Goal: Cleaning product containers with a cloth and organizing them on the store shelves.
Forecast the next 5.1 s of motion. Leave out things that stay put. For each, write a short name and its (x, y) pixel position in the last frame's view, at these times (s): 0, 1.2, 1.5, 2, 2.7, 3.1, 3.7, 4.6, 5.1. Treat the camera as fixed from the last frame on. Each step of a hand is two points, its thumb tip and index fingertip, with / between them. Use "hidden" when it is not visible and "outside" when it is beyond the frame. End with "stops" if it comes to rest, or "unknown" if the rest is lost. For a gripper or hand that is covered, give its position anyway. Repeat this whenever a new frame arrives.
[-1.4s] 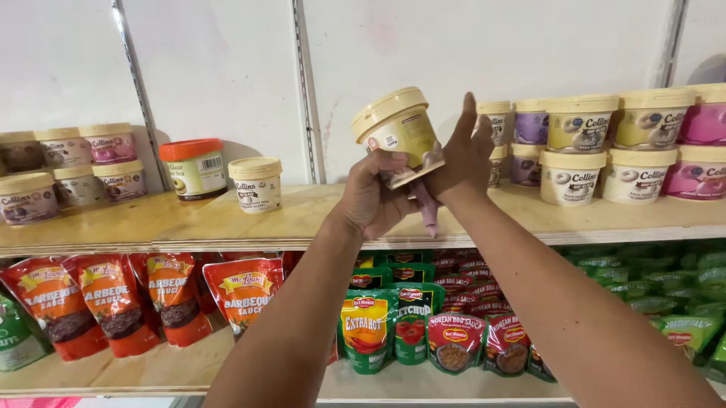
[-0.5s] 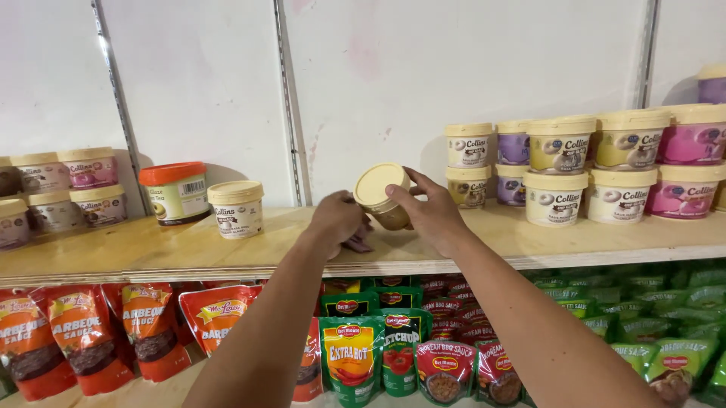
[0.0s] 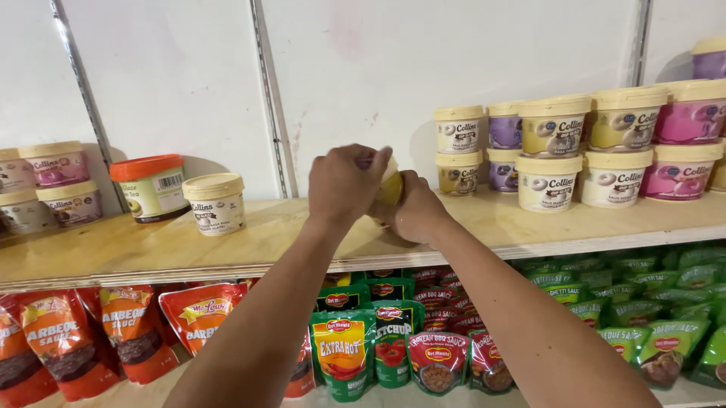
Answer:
yellow Collins tub: (387, 187) (382, 199) (388, 197) (395, 195) (482, 183) (481, 183) (479, 183) (470, 182) (470, 182)
purple cloth: (365, 163) (356, 209) (360, 200) (368, 209) (380, 209) (380, 208) (378, 209) (201, 163) (231, 211)
left hand: (386, 148)/(374, 151) (344, 156)/(357, 190) (345, 157)/(357, 188) (371, 167)/(369, 208) (377, 189)/(378, 200) (377, 190)/(375, 194) (378, 191)/(381, 197) (202, 192)/(219, 184) (153, 165)/(193, 174)
right hand: (366, 212)/(396, 183) (369, 204)/(388, 180) (393, 188)/(395, 158) (397, 194)/(403, 176) (484, 180)/(491, 159) (473, 182)/(482, 160) (466, 188)/(478, 156) (196, 141)/(208, 107) (230, 158)/(241, 149)

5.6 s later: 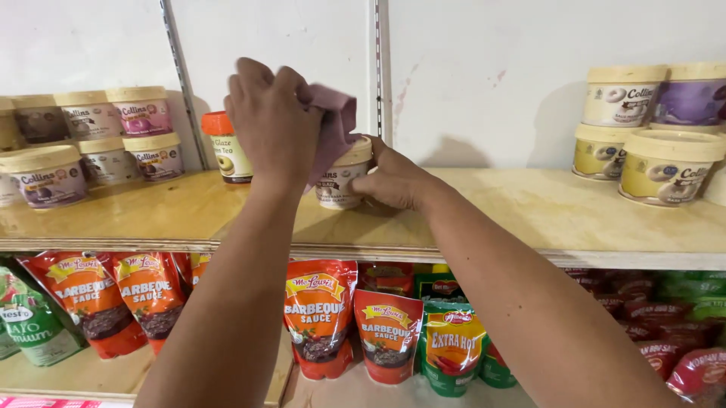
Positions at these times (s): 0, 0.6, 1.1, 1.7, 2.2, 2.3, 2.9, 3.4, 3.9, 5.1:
purple cloth: (330, 125) (321, 123) (314, 122) (309, 121) (337, 198) (322, 116) (408, 209) (418, 209) (415, 206) (406, 208)
white Collins tub: (344, 173) (341, 201) (349, 159) (351, 125) (343, 142) (364, 131) (439, 177) (441, 177) (599, 100) (667, 113)
left hand: (308, 91)/(293, 80) (373, 146)/(365, 154) (277, 115)/(293, 121) (325, 113)/(336, 117) (293, 118)/(325, 159) (309, 116)/(344, 146) (406, 175)/(385, 200) (423, 191)/(399, 209) (420, 187)/(406, 205) (414, 187)/(397, 204)
right hand: (351, 189)/(350, 147) (332, 198)/(346, 163) (333, 154)/(365, 136) (365, 113)/(396, 74) (314, 134)/(358, 111) (324, 124)/(372, 95) (420, 172)/(470, 138) (426, 177)/(459, 141) (583, 93)/(643, 64) (687, 75)/(707, 78)

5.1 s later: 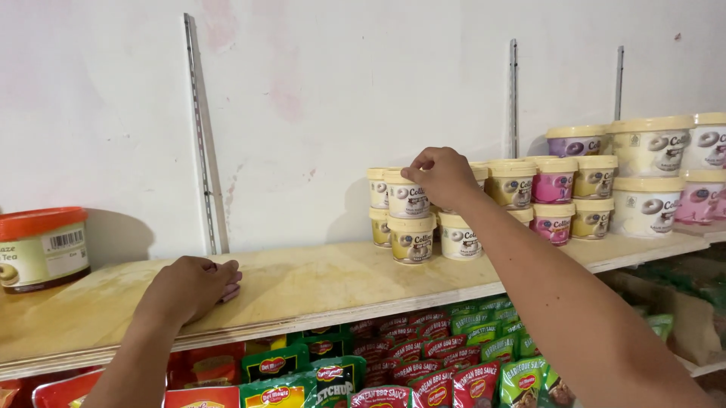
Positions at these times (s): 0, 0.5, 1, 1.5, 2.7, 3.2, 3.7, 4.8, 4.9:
purple cloth: (230, 286) (220, 285) (232, 276) (112, 281) (51, 314) (107, 290) (195, 193) (258, 228) (259, 243)
pink Collins tub: outside outside outside outside outside outside (125, 202) (294, 221) (293, 227)
purple Collins tub: outside outside outside outside hidden outside (118, 285) (111, 267) (111, 267)
left hand: (235, 265)/(223, 283) (224, 264)/(209, 282) (231, 233)/(236, 269) outside outside outside (147, 235)/(81, 208) (318, 250)/(302, 241) (317, 263)/(299, 241)
right hand: (403, 173)/(417, 174) (412, 146)/(421, 143) (263, 295)/(264, 238) (129, 277)/(116, 261) (19, 322)/(67, 297) (113, 271)/(134, 276) (209, 177)/(216, 165) (332, 167)/(305, 175) (282, 205)/(304, 190)

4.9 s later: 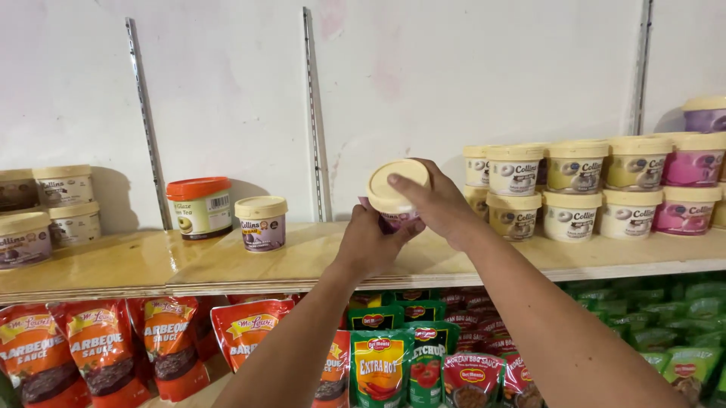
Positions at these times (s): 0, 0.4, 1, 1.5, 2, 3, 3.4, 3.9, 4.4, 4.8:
purple cloth: (369, 207) (404, 249) hidden hidden hidden (314, 246) (245, 212) (360, 176) (406, 221) (419, 191)
pink Collins tub: (397, 195) (428, 219) (434, 206) (439, 203) stops
purple Collins tub: (262, 223) (262, 223) (262, 223) (262, 223) (262, 223) (257, 221) (288, 200) (323, 187) (410, 173) (439, 153)
left hand: (417, 227)/(401, 208) (409, 236)/(397, 243) (352, 229)/(340, 225) (363, 232)/(342, 223) (362, 232)/(344, 227) (281, 223)/(241, 203) (292, 216)/(285, 201) (298, 177)/(334, 166) (415, 161)/(409, 169) (446, 197)/(409, 173)
right hand: (392, 175)/(405, 164) (414, 202)/(440, 198) (444, 190)/(438, 189) (444, 200)/(445, 186) (447, 199)/(446, 185) (332, 237)/(326, 233) (251, 217)/(237, 200) (360, 174)/(338, 177) (420, 145)/(419, 116) (423, 161)/(439, 142)

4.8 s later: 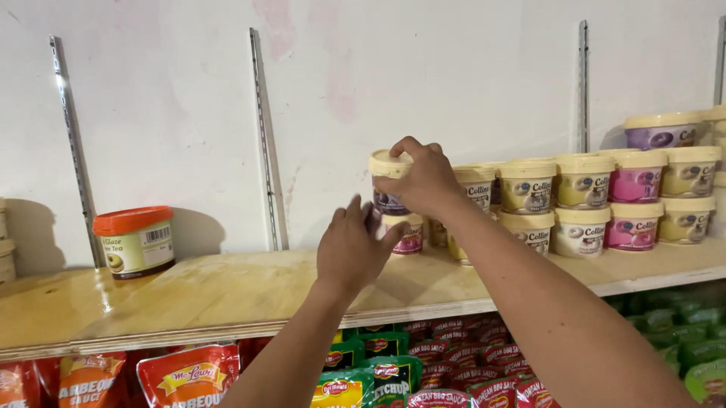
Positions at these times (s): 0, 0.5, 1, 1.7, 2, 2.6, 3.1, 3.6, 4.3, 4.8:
purple cloth: (373, 221) (382, 259) (380, 259) (381, 257) (380, 257) (383, 258) (374, 252) (267, 271) (130, 291) (126, 287)
left hand: (400, 228)/(362, 202) (386, 253)/(366, 268) (384, 252)/(366, 270) (382, 249)/(365, 267) (381, 250)/(365, 270) (383, 252)/(368, 270) (373, 257)/(363, 251) (226, 270)/(214, 279) outside outside/(22, 226)
right hand: (375, 190)/(393, 169) (389, 181)/(407, 161) (413, 186)/(406, 165) (415, 183)/(404, 167) (387, 216)/(410, 162) (389, 223)/(429, 199) (362, 217)/(385, 199) (267, 251)/(264, 246) (115, 315)/(127, 293) (111, 310)/(120, 296)

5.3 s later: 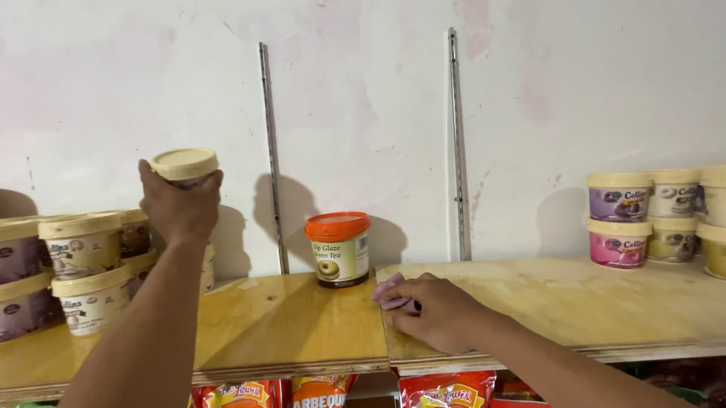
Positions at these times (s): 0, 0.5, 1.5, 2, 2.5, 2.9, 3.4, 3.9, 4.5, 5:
purple cloth: (392, 292) (399, 297) (277, 284) (303, 226) (451, 156) (529, 180) (554, 230) (556, 273) (559, 301) (535, 286)
purple Collins tub: (185, 177) (173, 167) (189, 173) (219, 139) (455, 197) (568, 230) (607, 250) (661, 252) (600, 266) (613, 264)
white Collins tub: (191, 230) (191, 230) (200, 220) (240, 193) (434, 260) (494, 277) stops
left hand: (223, 177)/(149, 162) (197, 166)/(152, 139) (225, 220)/(167, 200) (267, 188)/(209, 177) (465, 264)/(408, 229) (503, 241)/(453, 180) (561, 274)/(528, 222) (528, 227)/(464, 206) (516, 270)/(510, 274) (515, 277)/(497, 286)
right hand: (392, 320)/(382, 304) (398, 318)/(387, 303) (296, 297)/(279, 268) (318, 213)/(306, 194) (420, 198)/(442, 170) (504, 219)/(522, 194) (577, 277)/(550, 248) (579, 272)/(563, 230) (570, 252)/(576, 216) (560, 280)/(559, 235)

